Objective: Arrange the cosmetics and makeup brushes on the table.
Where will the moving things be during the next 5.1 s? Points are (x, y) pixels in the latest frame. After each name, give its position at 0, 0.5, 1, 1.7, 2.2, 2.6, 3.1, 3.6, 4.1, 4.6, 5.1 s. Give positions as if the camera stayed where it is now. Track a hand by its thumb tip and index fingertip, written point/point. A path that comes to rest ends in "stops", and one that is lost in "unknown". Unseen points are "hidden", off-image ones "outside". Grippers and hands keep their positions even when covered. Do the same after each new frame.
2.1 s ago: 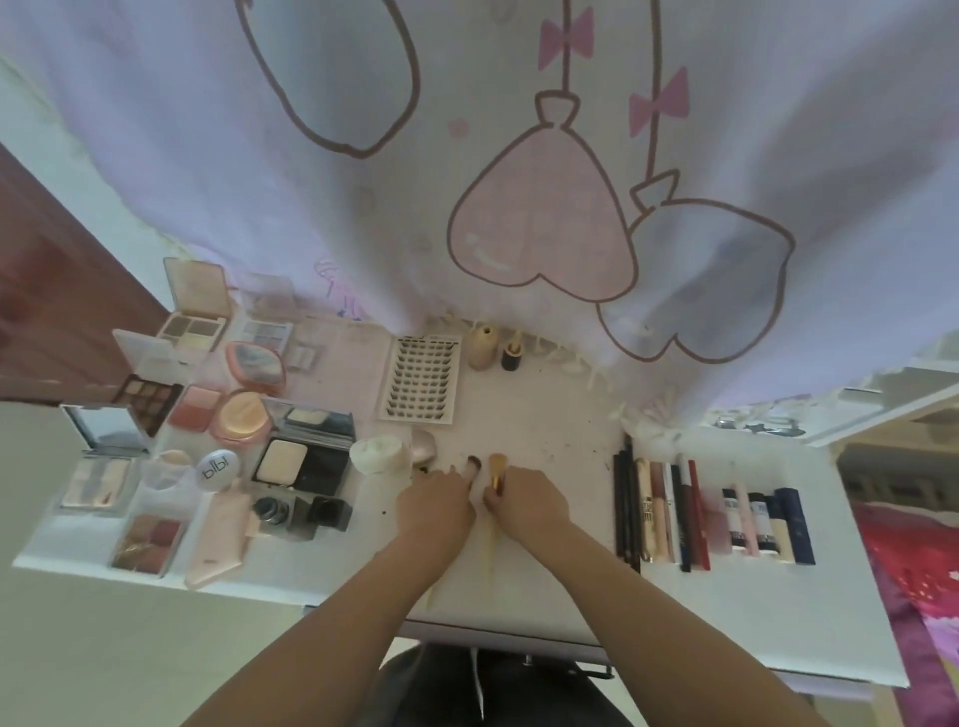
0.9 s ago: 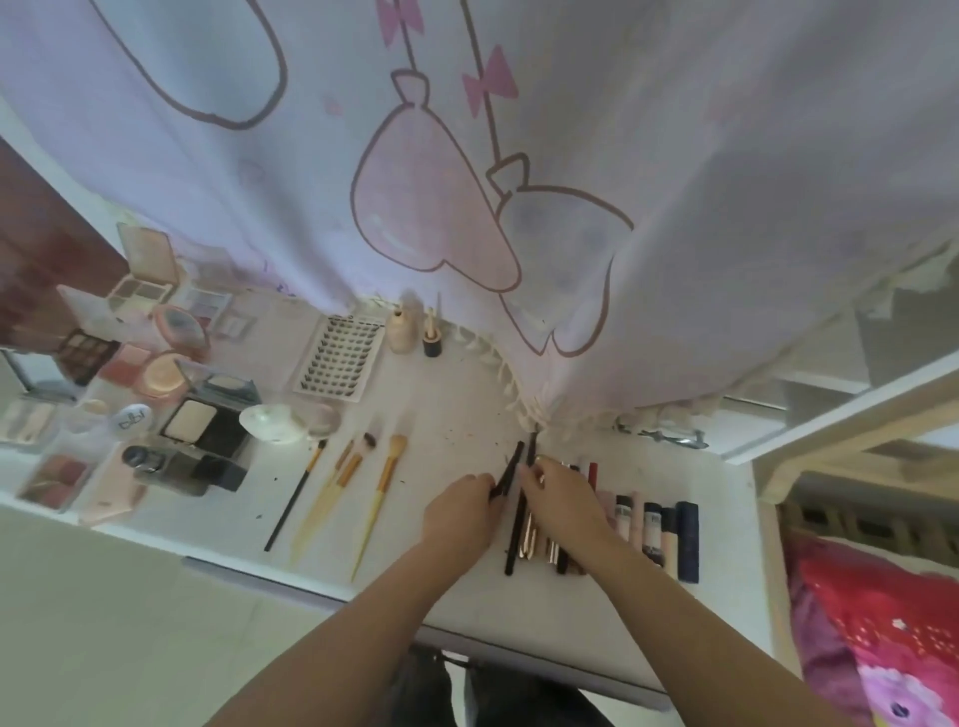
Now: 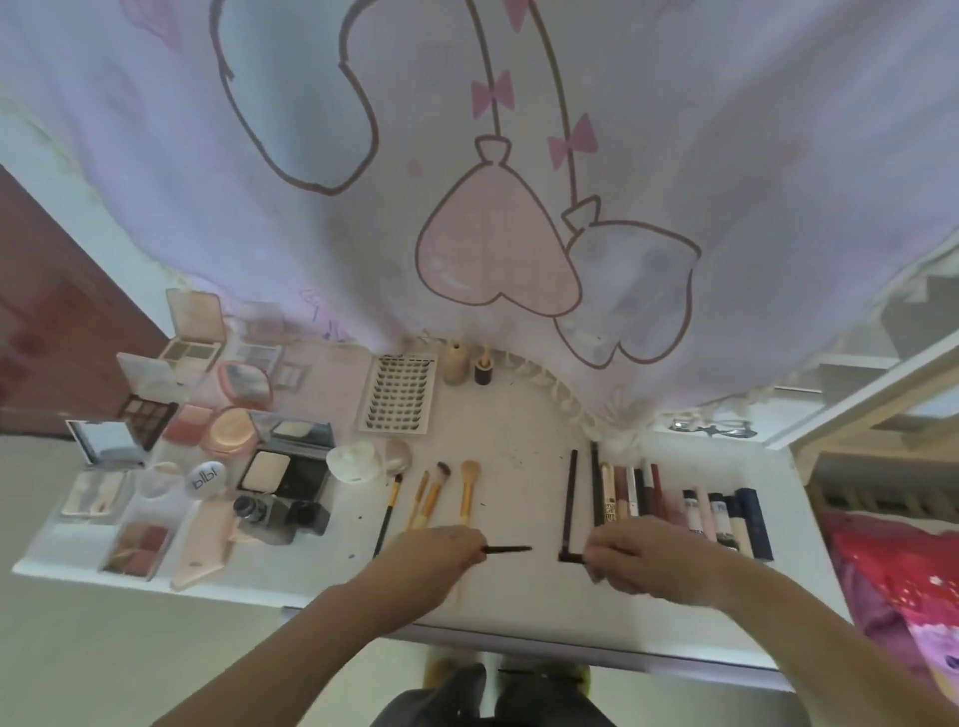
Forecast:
slim black makeup pencil: (482, 550) (488, 497) (453, 518) (454, 500) stops
short black pencil cap: (575, 559) (517, 498) (495, 496) (465, 493) stops
slim black makeup pencil: (569, 502) (569, 502) (569, 502) (543, 509) (544, 574) (483, 510) (477, 514) (454, 517) stops
short black pencil cap: hidden hidden hidden hidden hidden (579, 516) (503, 517) (463, 507) stops
long black eyebrow pencil: (598, 495) (598, 495) (598, 495) (598, 495) (598, 495) (598, 495) (598, 495) (598, 495) (581, 522) (537, 540) (526, 588)
left hand: (476, 550)/(475, 549) (491, 493)/(481, 514) (487, 471)/(475, 477) (532, 518)/(522, 517) (530, 582)/(514, 583) (476, 518)/(475, 534) (473, 504)/(463, 521) (581, 497)/(579, 491) (583, 511)/(576, 514) (481, 547)/(507, 533) (469, 590)/(494, 577)
right hand: (583, 550)/(599, 583) (517, 498)/(524, 520) (532, 474)/(536, 499) (552, 485)/(558, 514) (566, 562)/(590, 596) (587, 518)/(584, 547) (505, 500)/(512, 521) (608, 480)/(606, 493) (600, 477)/(605, 495) (569, 527)/(575, 559) (561, 586)/(577, 621)

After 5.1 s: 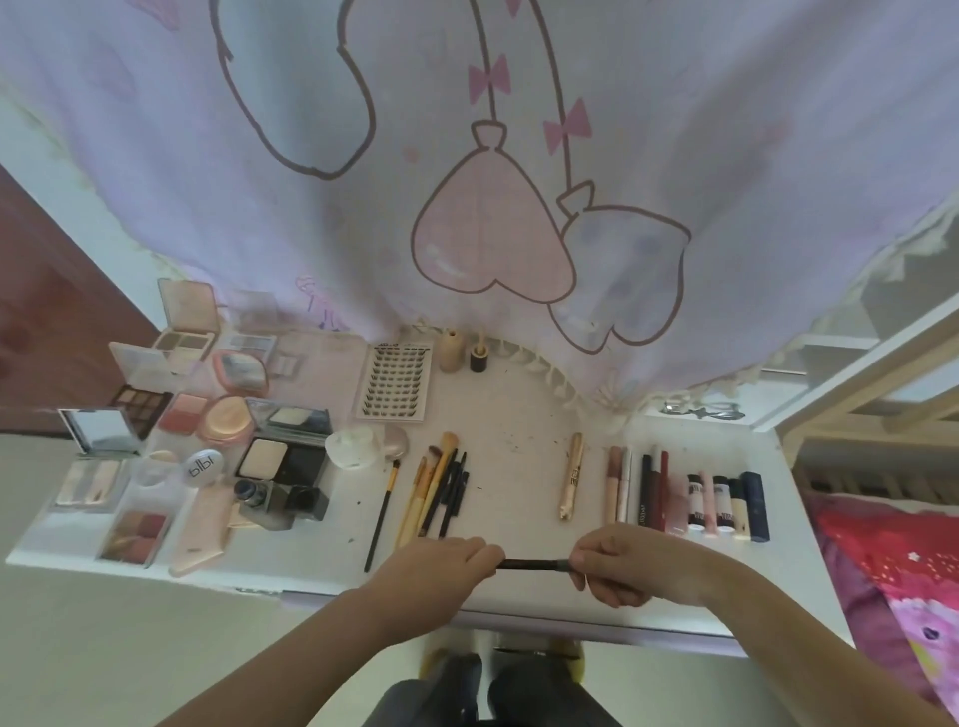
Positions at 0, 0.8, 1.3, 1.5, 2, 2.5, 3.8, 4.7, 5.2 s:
long black eyebrow pencil: (524, 565) (475, 510) (463, 508) stops
gold mascara tube: (569, 492) (569, 492) (569, 492) (599, 501) (589, 488) (527, 483) (530, 449) (524, 447) (529, 455)
left hand: (469, 569)/(493, 556) (474, 478)/(469, 486) (570, 481)/(563, 472) (579, 480)/(569, 475) (597, 501)/(575, 498) (538, 485)/(518, 484) (555, 445)/(528, 444) (546, 442)/(520, 442) (549, 453)/(527, 449)
right hand: (559, 561)/(575, 593) (506, 481)/(510, 499) (601, 454)/(598, 465) (610, 460)/(602, 462) (584, 451)/(588, 498) (546, 451)/(551, 489) (557, 428)/(560, 446) (552, 430)/(552, 442) (554, 438)/(559, 459)

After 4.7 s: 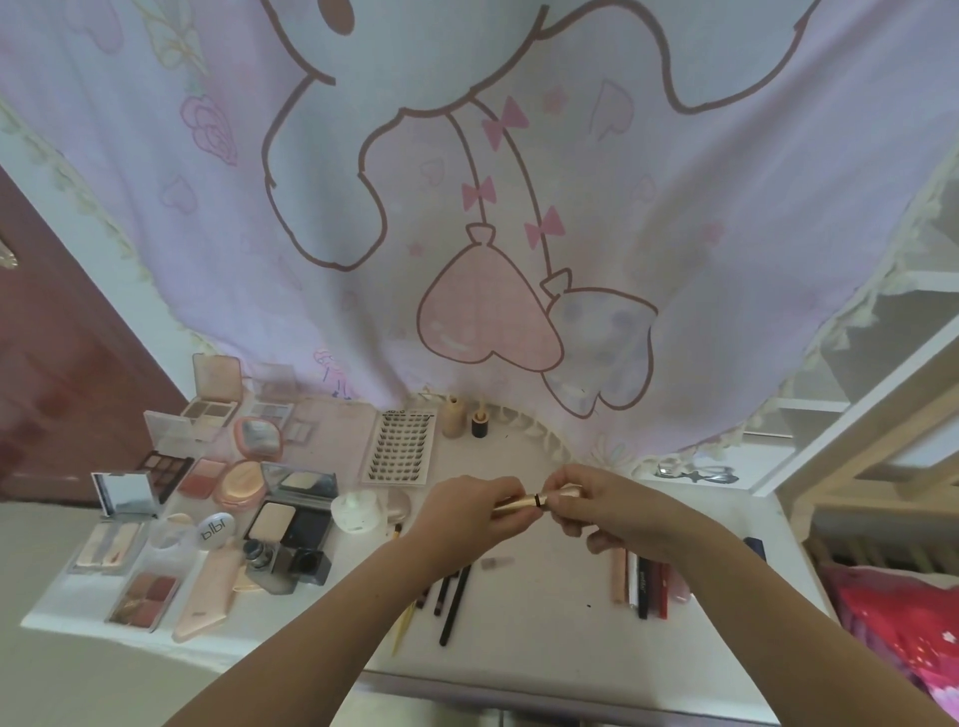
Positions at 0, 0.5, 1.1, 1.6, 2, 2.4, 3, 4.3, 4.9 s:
gold mascara tube: (512, 505) (517, 512) (517, 514) (498, 522) (504, 546) (522, 547) (492, 540) stops
mascara wand with gold handle: hidden hidden hidden (588, 514) (595, 544) (549, 564) (520, 561) stops
pink lip gloss tube: (619, 577) (619, 577) (619, 577) (619, 577) (619, 577) (619, 577) (618, 571) (540, 567) (534, 560)
left hand: (536, 502)/(514, 502) (540, 513)/(520, 509) (538, 514)/(519, 511) (520, 522)/(507, 525) (506, 549)/(499, 551) (527, 550)/(507, 549) (612, 546)/(602, 541) (540, 564)/(538, 574) (528, 559)/(530, 564)
right hand: (541, 490)/(542, 502) (544, 498)/(549, 519) (549, 501)/(545, 516) (584, 514)/(582, 519) (596, 557)/(587, 561) (542, 569)/(553, 585) (626, 539)/(624, 551) (555, 544)/(565, 578) (557, 533)/(553, 571)

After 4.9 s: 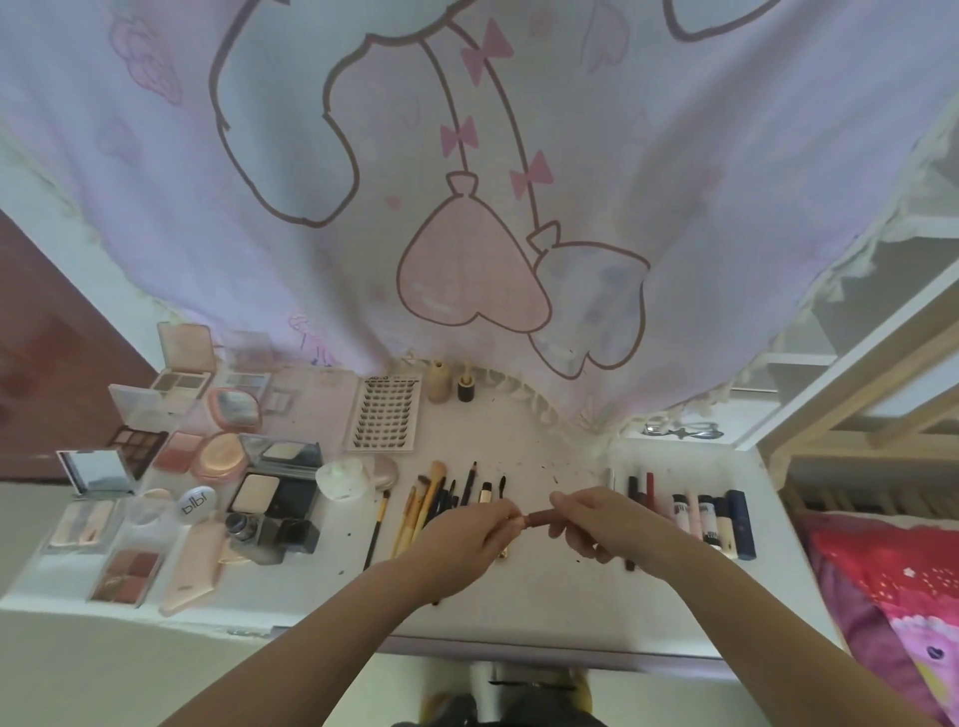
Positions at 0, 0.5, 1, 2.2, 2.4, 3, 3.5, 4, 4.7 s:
pink lip gloss tube: (524, 522) (534, 506) (533, 523) (521, 506) (508, 506) (520, 518) stops
lip gloss wand with pink handle: hidden hidden hidden (551, 519) (525, 516) stops
slim silver mascara tube: (613, 481) (613, 481) (613, 481) (613, 481) (613, 481) (634, 485) (601, 525) (554, 552) (537, 547)
left hand: (519, 520)/(521, 524) (527, 503)/(525, 508) (525, 515)/(519, 520) (510, 507)/(498, 520) (496, 506)/(485, 516) (593, 509)/(582, 506) (560, 531)/(554, 534) (538, 548)/(527, 551) (526, 540)/(520, 557)
right hand: (548, 494)/(544, 531) (558, 470)/(555, 519) (557, 489)/(549, 518) (540, 524)/(549, 540) (512, 530)/(525, 546) (630, 494)/(630, 510) (590, 511)/(596, 519) (570, 521)/(569, 547) (601, 528)/(596, 526)

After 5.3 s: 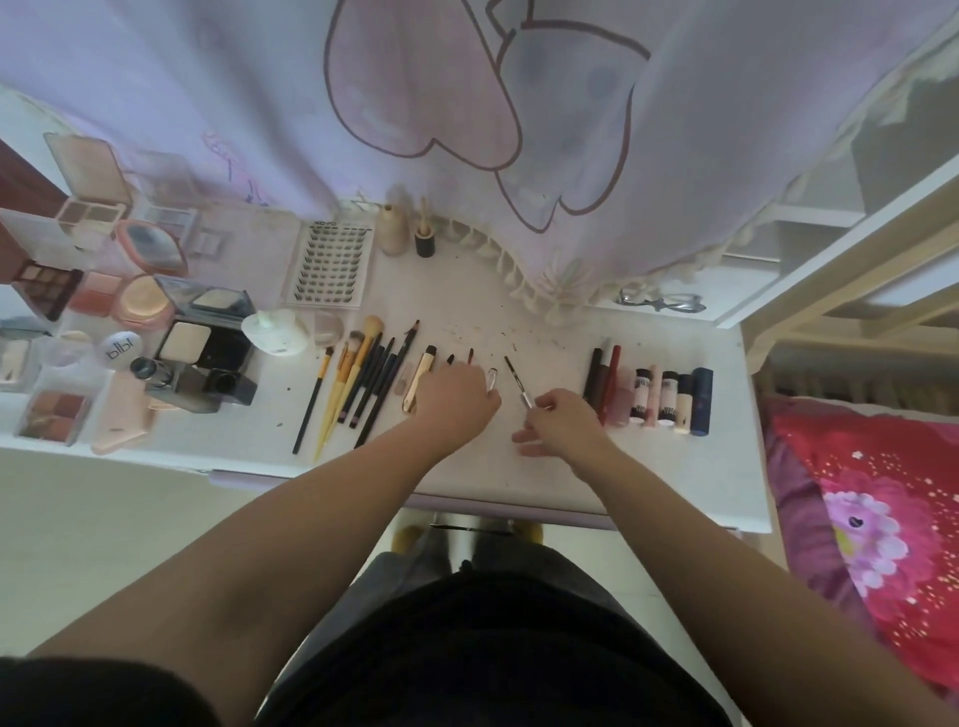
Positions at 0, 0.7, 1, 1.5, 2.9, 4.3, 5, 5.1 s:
slim silver mascara tube: (490, 382) (471, 387) stops
mascara wand with silver handle: (526, 396) (489, 394) (474, 393) stops
thick black eyeliner pen: (590, 385) (590, 385) (596, 376) (575, 369) (482, 405) stops
dark red lip gloss tube: (601, 391) (601, 391) (601, 391) (601, 391) (601, 391) (507, 374) (512, 387) (516, 391)
left hand: (489, 376)/(470, 395) (551, 370)/(536, 362) (583, 388)/(566, 380) (557, 374)/(547, 374) (572, 373)/(562, 367) (507, 375)/(496, 379) (510, 388)/(493, 393) (514, 393)/(496, 399)
right hand: (529, 415)/(530, 404) (593, 367)/(588, 390) (609, 362)/(602, 383) (578, 341)/(590, 371) (610, 337)/(612, 351) (545, 351)/(547, 387) (549, 364)/(543, 396) (552, 375)/(545, 400)

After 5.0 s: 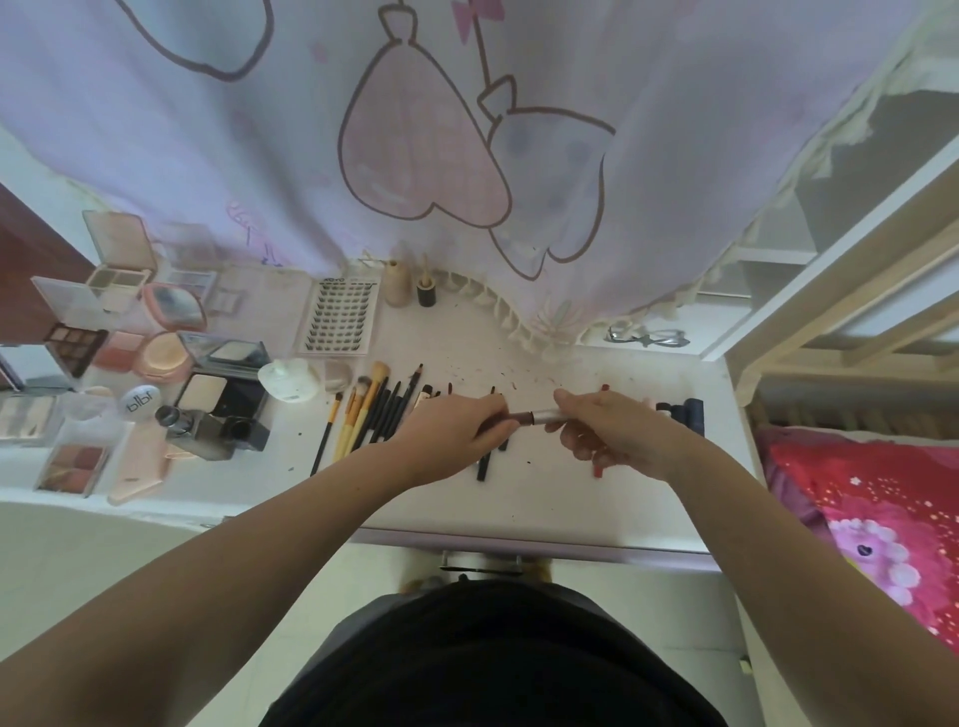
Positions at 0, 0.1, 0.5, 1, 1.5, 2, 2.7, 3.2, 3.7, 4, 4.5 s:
dark red lip gloss tube: (514, 420) (518, 424) (519, 430) (519, 431) (524, 434) (489, 413) (529, 407) stops
red lip gloss wand with silver handle: hidden hidden hidden hidden hidden (649, 431) (541, 440) (559, 393) stops
red lip pencil: (601, 432) (601, 432) (601, 432) (601, 432) (601, 432) (601, 432) (601, 432) (605, 420) (596, 415) (586, 413) (554, 444)
left hand: (512, 421)/(496, 427) (516, 425)/(499, 432) (513, 431)/(496, 438) (514, 433)/(498, 439) (515, 437)/(499, 443) (478, 423)/(475, 429) (525, 415)/(501, 413) (595, 417)/(585, 410) (581, 424)/(567, 417) (573, 421)/(560, 417) (513, 450)/(524, 443)
right hand: (548, 396)/(543, 427) (551, 407)/(545, 431) (551, 410)/(545, 440) (552, 414)/(547, 434) (549, 420)/(544, 443) (656, 441)/(643, 429) (536, 450)/(544, 461) (608, 375)/(621, 394) (601, 369)/(614, 383) (588, 369)/(605, 403) (566, 444)/(579, 470)

